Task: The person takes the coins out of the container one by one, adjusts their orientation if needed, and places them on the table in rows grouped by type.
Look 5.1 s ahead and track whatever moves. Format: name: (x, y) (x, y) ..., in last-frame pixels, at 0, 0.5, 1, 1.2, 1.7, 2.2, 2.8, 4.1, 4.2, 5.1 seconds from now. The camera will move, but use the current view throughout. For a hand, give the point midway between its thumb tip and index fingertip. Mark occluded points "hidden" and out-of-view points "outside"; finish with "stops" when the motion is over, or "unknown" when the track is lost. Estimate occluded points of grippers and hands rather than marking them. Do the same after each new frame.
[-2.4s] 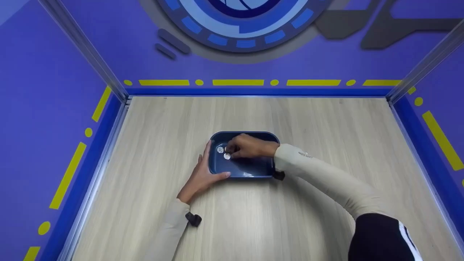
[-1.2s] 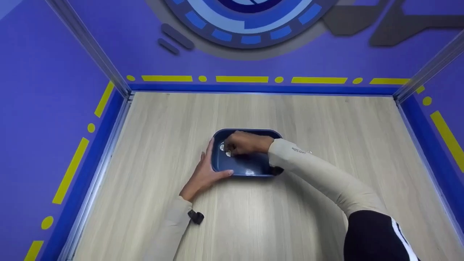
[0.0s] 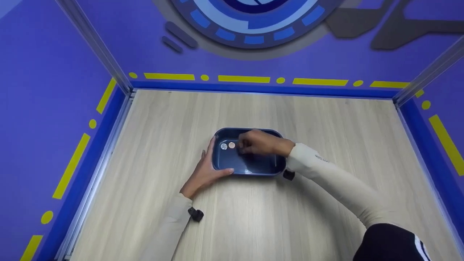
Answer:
silver coin: (240, 150) (257, 144) (274, 144) (280, 145) (290, 149) (298, 153) (314, 156) (316, 155) (316, 155) hidden
right hand: (245, 152) (260, 147) (276, 147) (283, 147) (292, 151) (302, 155) (318, 158) (319, 157) (318, 156) (280, 147)

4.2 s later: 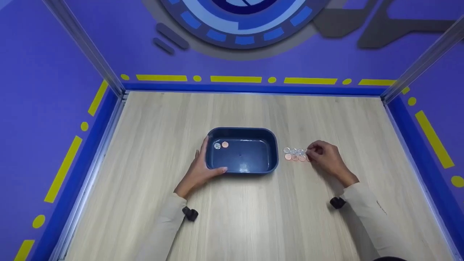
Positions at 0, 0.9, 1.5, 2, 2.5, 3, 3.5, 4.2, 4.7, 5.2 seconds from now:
copper coin: (225, 144) (225, 144) (225, 144) (225, 144) (225, 144) (225, 144) (225, 145) (226, 149) (226, 154) (228, 154)
right hand: (310, 153) (272, 145) (255, 144) (245, 144) (234, 146) (228, 148) (227, 150) (229, 153) stops

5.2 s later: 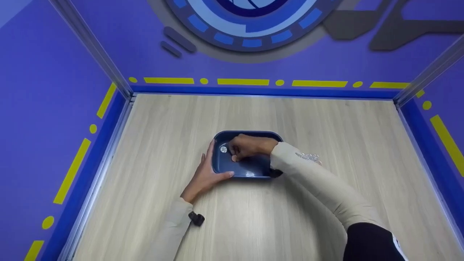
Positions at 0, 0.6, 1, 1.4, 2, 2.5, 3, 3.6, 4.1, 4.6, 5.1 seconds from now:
copper coin: (234, 158) (239, 154) (251, 152) (264, 148) (283, 146) (288, 150) (302, 155) (322, 161) (325, 164) stops
right hand: (237, 160) (242, 157) (254, 154) (266, 151) (285, 148) (292, 153) (306, 157) (325, 164) (327, 166) stops

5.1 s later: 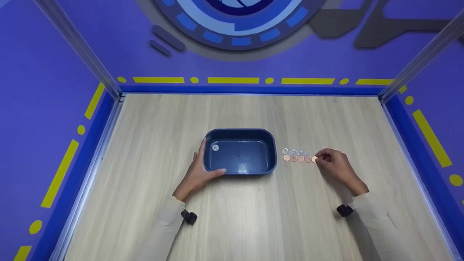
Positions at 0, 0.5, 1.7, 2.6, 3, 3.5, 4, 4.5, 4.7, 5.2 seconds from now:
right hand: (318, 162) (318, 162) (297, 149) (266, 146) (255, 146) (243, 145) (235, 147) (227, 151) (224, 151) (223, 151)

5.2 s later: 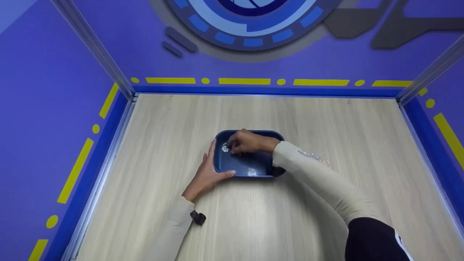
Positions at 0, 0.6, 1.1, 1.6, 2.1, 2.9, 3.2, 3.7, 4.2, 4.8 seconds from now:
silver coin: (225, 149) (226, 151) (228, 152) (230, 155) (234, 152) (257, 148) (263, 147) (273, 144) (280, 144) (291, 146)
right hand: (232, 152) (233, 155) (231, 155) (234, 157) (240, 158) (259, 151) (265, 149) (275, 147) (283, 146) (294, 148)

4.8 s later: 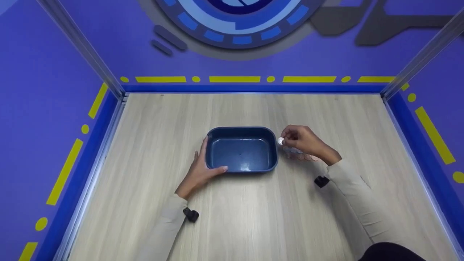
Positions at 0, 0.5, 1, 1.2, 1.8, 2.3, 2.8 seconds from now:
silver coin: (281, 141) (293, 146) (303, 149) (307, 150) (315, 151) stops
right hand: (285, 143) (298, 147) (306, 151) (310, 152) (318, 153) stops

